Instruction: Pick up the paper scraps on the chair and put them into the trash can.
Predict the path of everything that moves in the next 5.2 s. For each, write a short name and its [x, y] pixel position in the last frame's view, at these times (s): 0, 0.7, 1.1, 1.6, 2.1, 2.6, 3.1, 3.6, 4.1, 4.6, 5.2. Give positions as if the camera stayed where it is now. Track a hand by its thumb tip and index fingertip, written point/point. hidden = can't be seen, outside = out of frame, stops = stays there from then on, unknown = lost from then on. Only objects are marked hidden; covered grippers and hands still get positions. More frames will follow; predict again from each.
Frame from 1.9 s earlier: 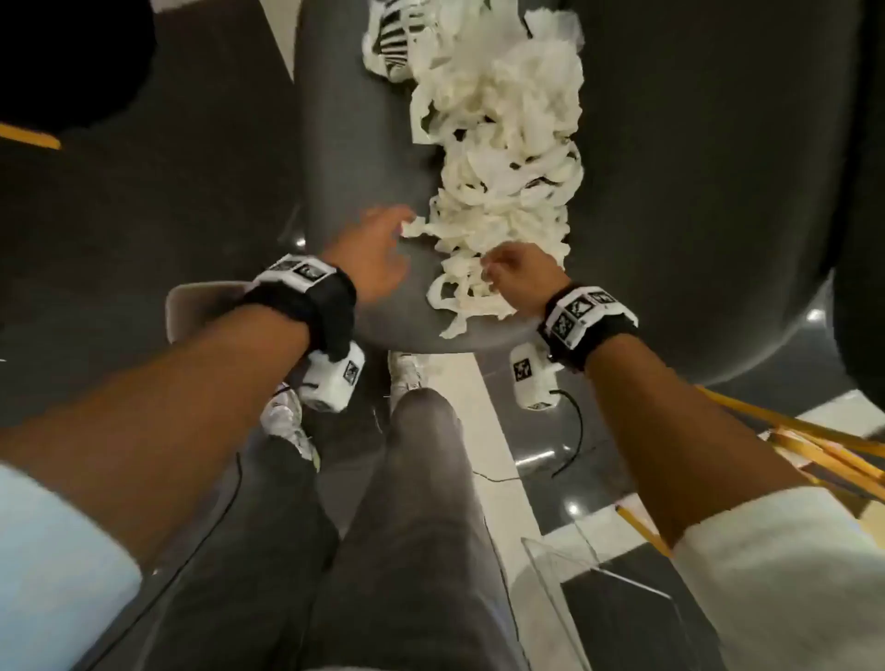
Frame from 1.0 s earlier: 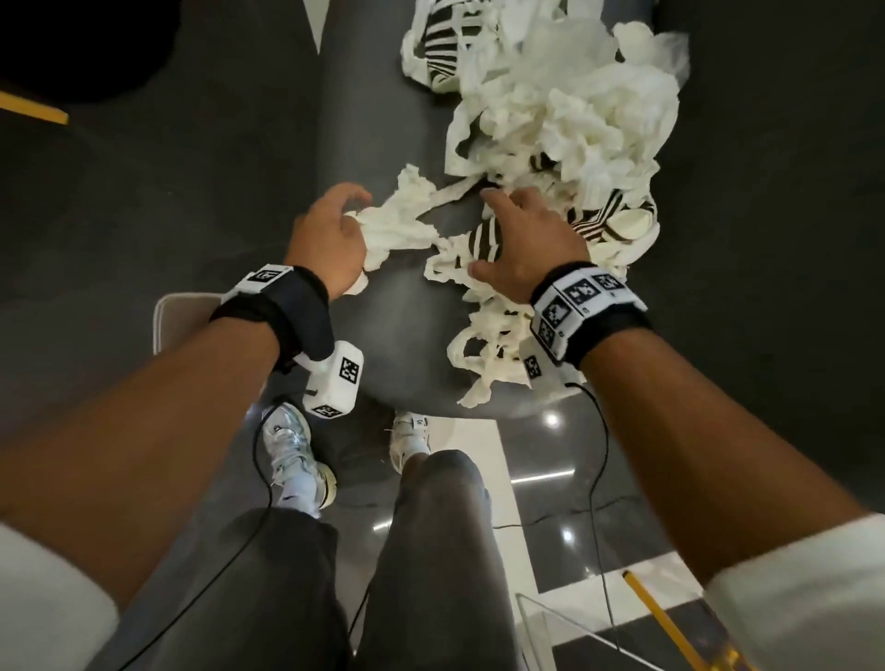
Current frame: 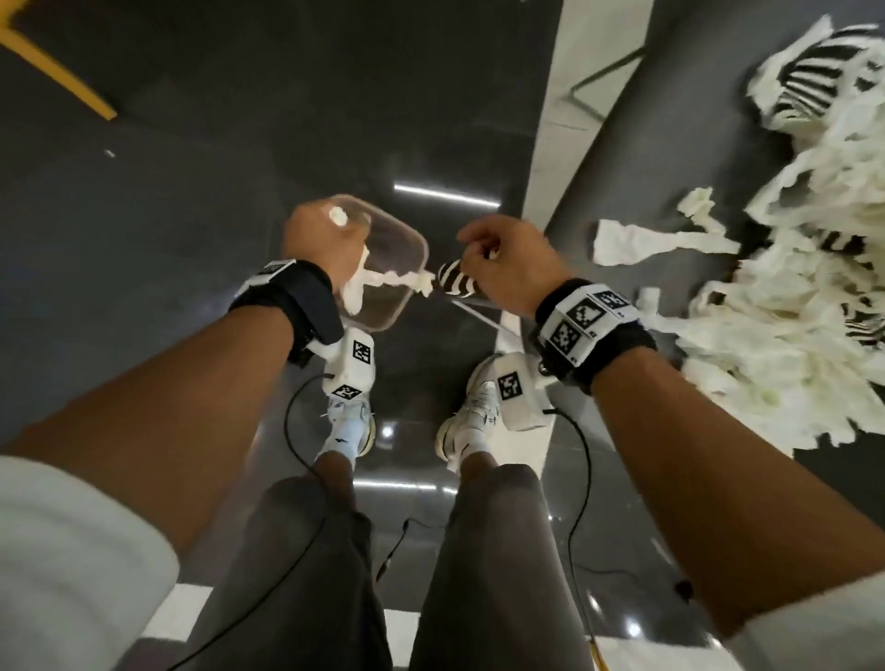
zebra-striped paper cup: [459, 278] [385, 254] [407, 245] [440, 232] [440, 232] hidden hidden hidden hidden hidden hidden
white paper strip: [653, 242] [653, 242] [653, 242] [715, 248] [595, 198] [442, 264] [419, 266] [356, 245] [344, 273] hidden hidden
zebra-striped paper cup with paper strip: [816, 76] [816, 76] [816, 76] [836, 71] [718, 135] [482, 215] [373, 237] hidden hidden hidden hidden
clump of white paper scraps: hidden hidden hidden hidden hidden [689, 136] [650, 190] [387, 241] [381, 240] [364, 253] [364, 253]
beige trash can: [376, 263] [376, 263] [376, 263] [376, 263] [376, 263] [376, 263] [376, 263] [376, 263] [376, 263] [365, 255] [348, 236]
white plastic spoon: hidden hidden hidden hidden hidden hidden [420, 199] [420, 199] [420, 199] [420, 199] [415, 149]
left hand: [366, 209]/[360, 226] [333, 273]/[337, 288] [427, 218]/[435, 207] [668, 242]/[744, 209] [589, 191]/[599, 188] [444, 226]/[451, 223] [416, 261]/[420, 254] [360, 246]/[368, 239] [340, 264]/[350, 264] [314, 223]/[314, 225] [298, 206]/[292, 207]
right hand: [475, 248]/[458, 240] [394, 281]/[381, 263] [486, 256]/[476, 247] [812, 118]/[824, 80] [716, 135]/[721, 122] [483, 169]/[495, 199] [587, 187]/[632, 191] [373, 215]/[377, 228] [362, 232]/[372, 244] [409, 183]/[402, 186] [401, 211]/[405, 195]

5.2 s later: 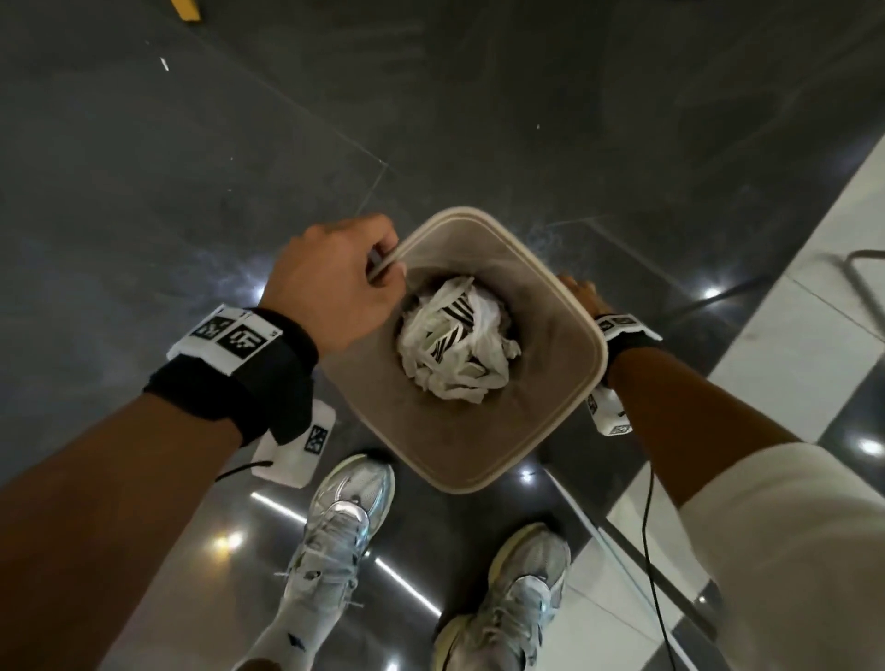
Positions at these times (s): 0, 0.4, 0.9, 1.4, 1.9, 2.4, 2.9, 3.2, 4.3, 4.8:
beige trash can: [463, 350] [454, 353] [466, 394] [475, 410] stops
white plastic spoon: [622, 244] [701, 175] hidden hidden hidden hidden hidden hidden hidden hidden
left hand: [402, 266]/[390, 263] [380, 288]/[372, 286] [378, 397]/[376, 355] unknown
right hand: [535, 316]/[546, 292] [724, 187]/[727, 146] [593, 525]/[575, 470] unknown

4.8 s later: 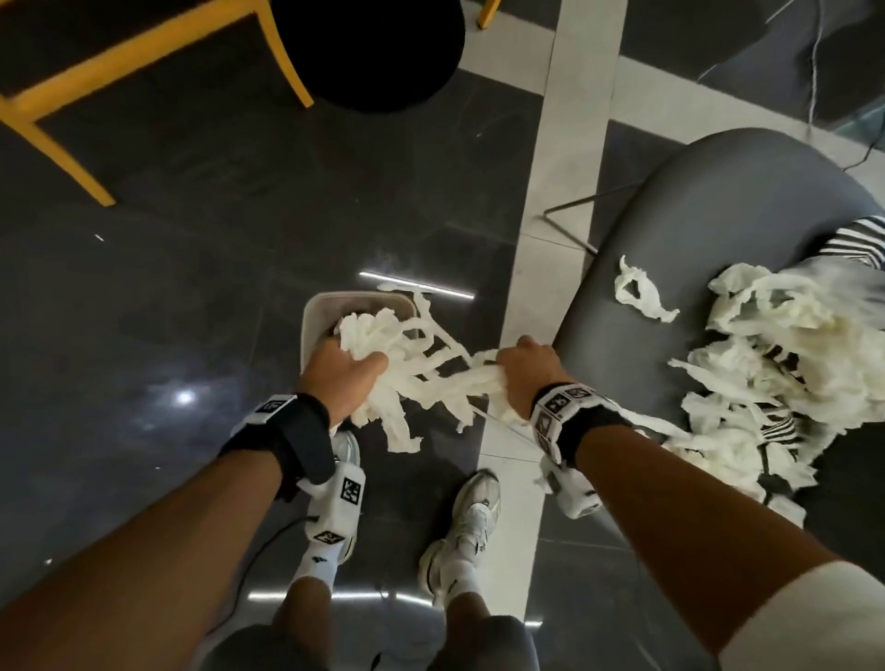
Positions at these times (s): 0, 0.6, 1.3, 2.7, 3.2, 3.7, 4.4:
beige trash can: [353, 339] [353, 339] [353, 339] [352, 342] [349, 335] [356, 335] [333, 317]
large bunch of white paper strips: [401, 367] [321, 317] [353, 321] [350, 340] [341, 339] [354, 337] [321, 312]
left hand: [380, 364]/[382, 362] [336, 341]/[331, 326] [365, 347]/[354, 327] [307, 320]/[309, 324] [295, 323]/[297, 328] [298, 331]/[299, 334] [275, 311]/[279, 318]
right hand: [509, 376]/[503, 367] [329, 304]/[336, 297] [359, 341]/[363, 324] [355, 271]/[352, 268] [370, 330]/[367, 333] [423, 320]/[420, 322] [408, 254]/[406, 260]

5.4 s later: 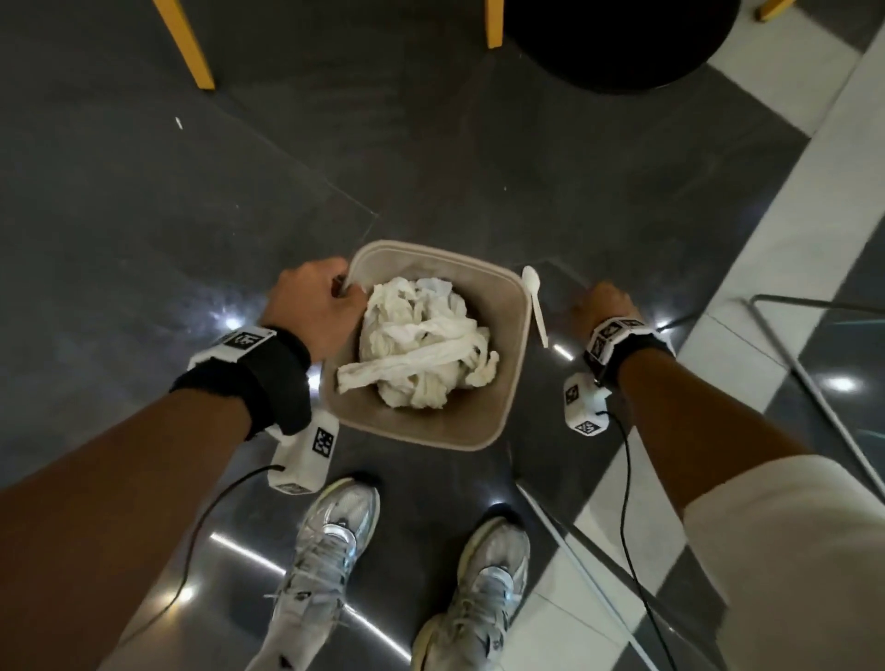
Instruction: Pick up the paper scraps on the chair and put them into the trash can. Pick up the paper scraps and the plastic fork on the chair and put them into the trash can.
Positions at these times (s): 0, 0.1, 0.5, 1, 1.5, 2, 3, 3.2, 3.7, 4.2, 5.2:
beige trash can: [427, 344] [428, 341] [429, 343] [447, 385] [461, 450] [473, 436] stops
small bunch of white paper scraps: hidden hidden hidden hidden outside outside outside outside outside [463, 424] [455, 394]
left hand: [357, 285]/[333, 303] [358, 277]/[333, 294] [361, 276]/[340, 293] [369, 351]/[362, 361] [430, 393]/[421, 360] outside outside outside outside [484, 408]/[483, 422] outside
right hand: [571, 314]/[584, 316] [547, 312]/[561, 321] [524, 295]/[536, 307] [453, 385]/[454, 388] [559, 480]/[542, 447] outside outside outside outside [488, 442]/[492, 423] outside

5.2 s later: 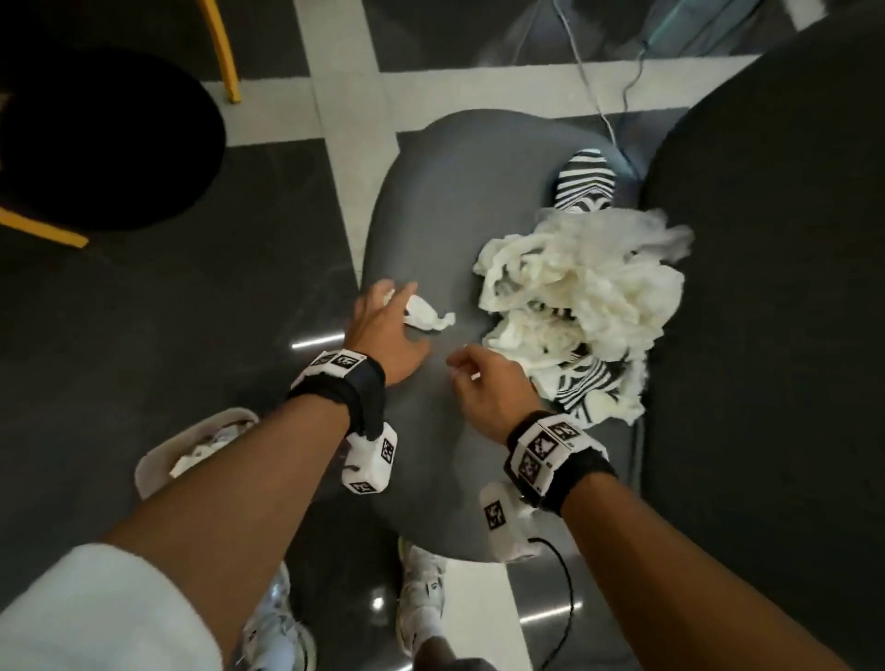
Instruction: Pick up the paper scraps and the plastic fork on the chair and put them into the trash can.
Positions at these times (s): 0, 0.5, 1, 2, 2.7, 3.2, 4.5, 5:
zebra-striped cup bunched with paper scraps: [592, 385] [577, 381] [538, 401] [450, 429] [312, 428] [189, 460] [229, 459] [211, 486]
left hand: [420, 342]/[410, 291] [556, 413]/[540, 340] [504, 405]/[500, 388] [377, 429]/[376, 445] [271, 449]/[273, 468] [161, 479]/[164, 475] [210, 452]/[184, 438] [158, 469]/[170, 461]
right hand: [457, 374]/[447, 366] [553, 461]/[586, 378] [559, 443]/[557, 388] [474, 469]/[465, 453] [330, 440]/[331, 438] [188, 479]/[194, 470] [292, 437]/[304, 428] [165, 473]/[162, 470]

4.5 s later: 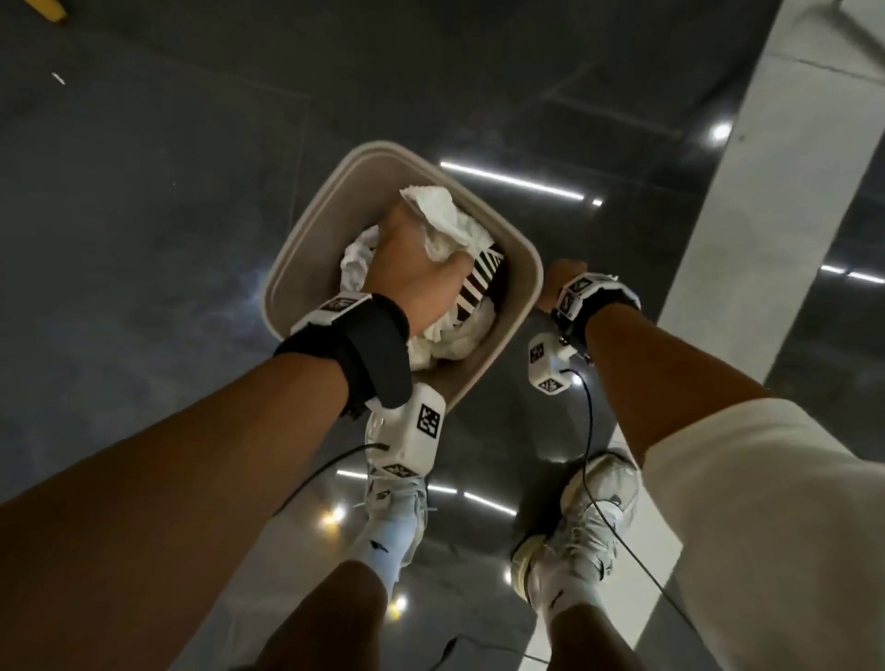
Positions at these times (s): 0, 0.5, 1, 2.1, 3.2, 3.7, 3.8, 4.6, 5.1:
zebra-striped cup bunched with paper scraps: [463, 274] [445, 310] [437, 299] hidden [436, 274] [436, 274] [436, 274] [436, 274] hidden
translucent plastic bag: hidden hidden hidden hidden hidden hidden hidden [484, 354] [271, 219]
left hand: [467, 253]/[427, 206] [408, 243]/[424, 236] [347, 294]/[375, 250] unknown
right hand: [534, 286]/[547, 280] [430, 260]/[426, 249] [481, 365]/[460, 303] unknown

